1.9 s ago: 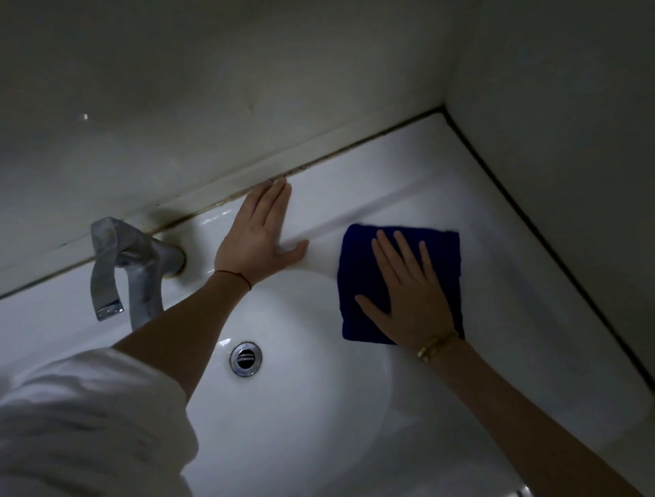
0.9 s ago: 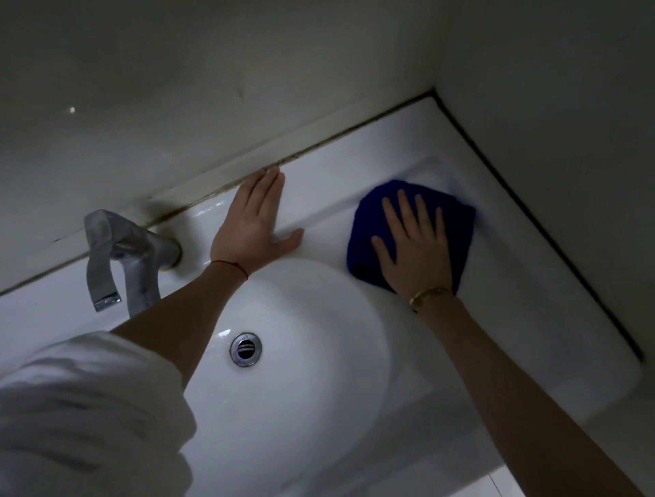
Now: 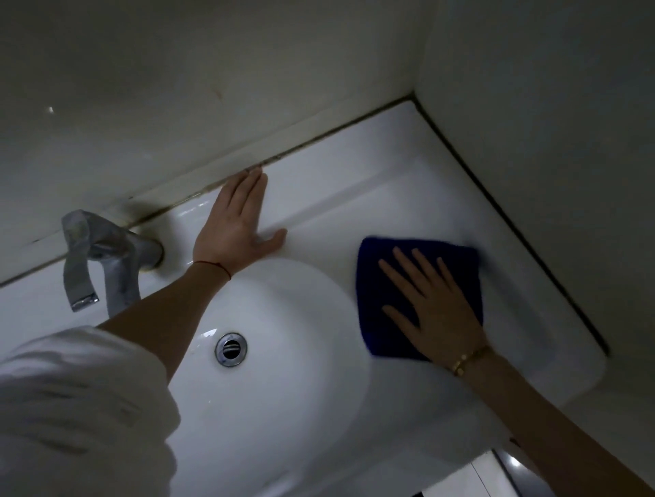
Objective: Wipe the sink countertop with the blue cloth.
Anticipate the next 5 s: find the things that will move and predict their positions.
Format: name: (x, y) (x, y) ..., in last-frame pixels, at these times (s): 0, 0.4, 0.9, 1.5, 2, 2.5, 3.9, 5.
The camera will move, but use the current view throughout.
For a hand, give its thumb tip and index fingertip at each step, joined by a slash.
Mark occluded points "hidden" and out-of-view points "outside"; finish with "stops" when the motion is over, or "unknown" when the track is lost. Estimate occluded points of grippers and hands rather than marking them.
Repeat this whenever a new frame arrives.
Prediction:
blue cloth: (418, 296) (364, 272) (375, 249) (380, 264) (399, 242) (408, 255) (432, 300) (384, 287)
right hand: (388, 304)/(388, 262) (338, 284)/(332, 248) (346, 256)/(349, 220) (351, 273)/(353, 236) (369, 247)/(377, 211) (378, 260)/(379, 224) (402, 311)/(399, 269) (358, 298)/(352, 259)

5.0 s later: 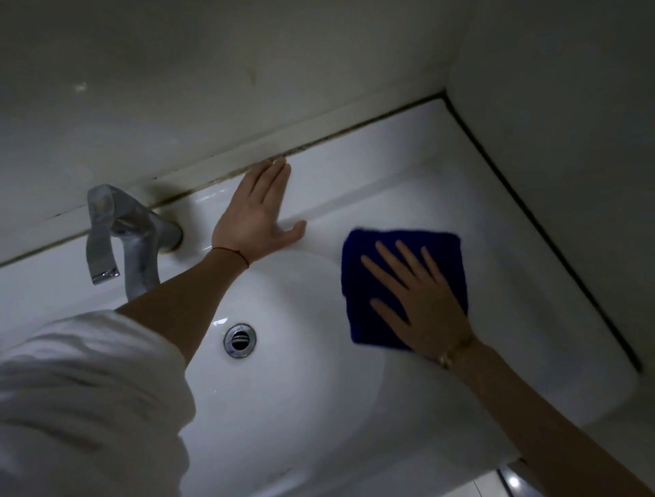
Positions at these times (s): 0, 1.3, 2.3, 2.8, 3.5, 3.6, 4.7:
blue cloth: (403, 287) (385, 153) (549, 304) (600, 409) (579, 388) (582, 390) (489, 441)
left hand: (301, 216)/(279, 165) (300, 215)/(278, 165) (308, 227)/(295, 176) (441, 381)/(454, 326) (442, 379)/(451, 326) (442, 378)/(451, 325) (312, 487)/(336, 444)
right hand: (376, 296)/(372, 257) (350, 159)/(363, 138) (499, 311)/(537, 271) (581, 407)/(638, 418) (568, 370)/(615, 397) (564, 373)/(622, 401) (465, 420)/(534, 453)

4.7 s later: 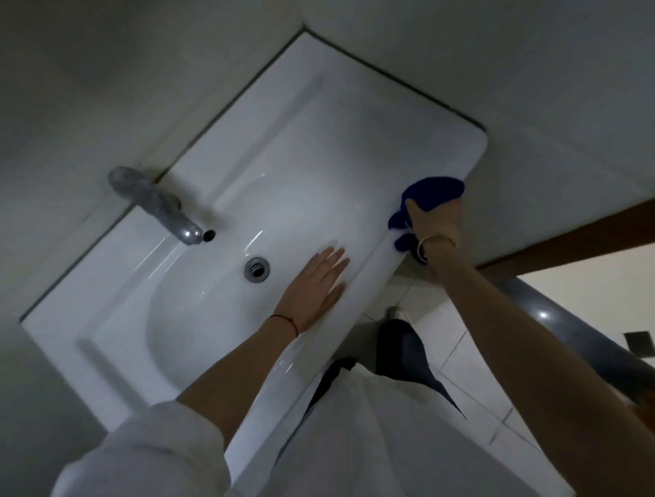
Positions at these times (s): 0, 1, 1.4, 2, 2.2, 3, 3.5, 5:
blue cloth: (426, 205) (349, 305) (321, 341) (276, 405) (254, 427) (243, 439) (262, 411) (356, 293)
left hand: (343, 282)/(346, 257) (293, 411)/(280, 361) (273, 433)/(264, 390) (183, 454)/(196, 412) (155, 444)/(171, 400) (150, 440)/(169, 404) (150, 441)/(169, 404) (285, 375)/(279, 364)
right hand: (406, 197)/(453, 200) (327, 300)/(372, 295) (299, 340)/(355, 331) (247, 403)/(297, 388) (229, 426)/(279, 414) (217, 435)/(280, 431) (240, 407)/(292, 408) (335, 287)/(389, 285)

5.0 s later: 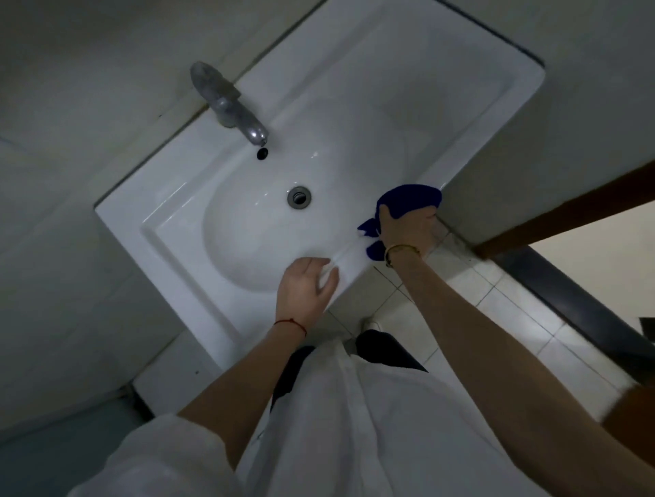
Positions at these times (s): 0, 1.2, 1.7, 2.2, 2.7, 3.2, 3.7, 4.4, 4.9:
blue cloth: (401, 211) (488, 125) (484, 127) (413, 201) (312, 304) (232, 311) (223, 290) (189, 245) (181, 163)
left hand: (333, 270)/(326, 265) (406, 226)/(389, 201) (404, 228)/(389, 200) (321, 287)/(320, 264) (207, 311)/(214, 294) (166, 269)/(163, 241) (135, 243)/(126, 219) (120, 220)/(116, 193) (115, 223)/(110, 192)
right hand: (383, 202)/(432, 208) (473, 115)/(509, 128) (473, 114)/(513, 127) (394, 193)/(441, 199) (285, 300)/(341, 296) (207, 313)/(215, 288) (210, 297)/(201, 278) (185, 235)/(185, 221) (162, 167)/(178, 144)

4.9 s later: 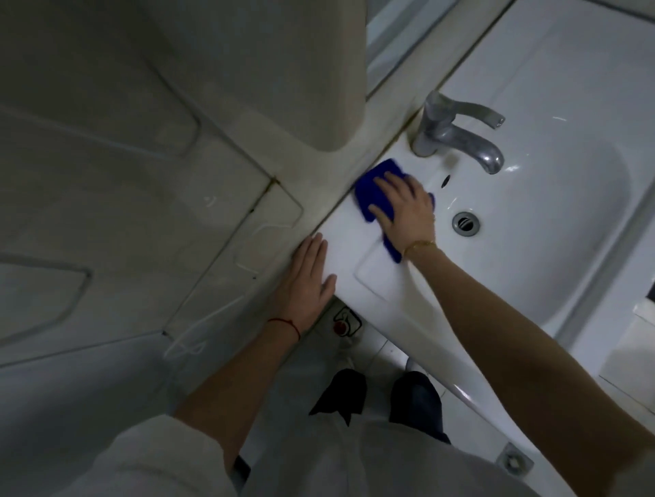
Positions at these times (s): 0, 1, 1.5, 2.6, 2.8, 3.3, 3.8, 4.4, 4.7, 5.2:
blue cloth: (391, 201) (387, 306) (438, 356) (443, 359) (473, 383) (433, 348) (548, 422) (561, 396) (596, 368) (591, 341)
left hand: (330, 273)/(320, 240) (323, 278)/(323, 246) (334, 288)/(341, 257) (346, 301)/(353, 267) (345, 300)/(346, 263) (355, 310)/(359, 278) (440, 368)/(430, 339) (496, 408)/(474, 382) (502, 406)/(478, 374) (501, 394)/(483, 373)
right hand: (373, 207)/(382, 182) (357, 309)/(359, 283) (392, 358)/(417, 319) (397, 370)/(426, 326) (419, 382)/(452, 347) (388, 356)/(413, 317) (508, 455)/(513, 394) (530, 423)/(525, 388) (572, 397)/(553, 357) (568, 374)/(554, 343)

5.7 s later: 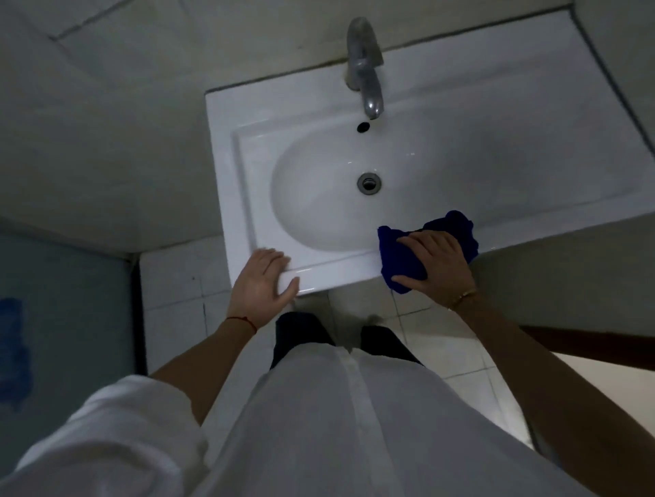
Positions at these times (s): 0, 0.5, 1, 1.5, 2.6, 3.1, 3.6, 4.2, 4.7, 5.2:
blue cloth: (426, 250) (403, 252) (418, 248) (461, 239) (557, 161) (502, 121) (513, 122) (531, 148) (534, 181) (469, 218)
left hand: (294, 277)/(284, 262) (320, 288)/(300, 267) (333, 287)/(315, 261) (371, 278)/(358, 251) (490, 187)/(481, 168) (445, 88)/(438, 63) (443, 86)/(437, 63) (450, 93)/(439, 69) (443, 178)/(435, 163) (368, 229)/(356, 217)
right hand: (395, 275)/(404, 242) (377, 287)/(373, 247) (388, 283)/(389, 245) (427, 269)/(430, 234) (522, 157)/(528, 135) (471, 125)/(472, 103) (483, 127)/(480, 108) (501, 162)/(492, 136) (507, 197)/(489, 180) (444, 231)/(429, 220)

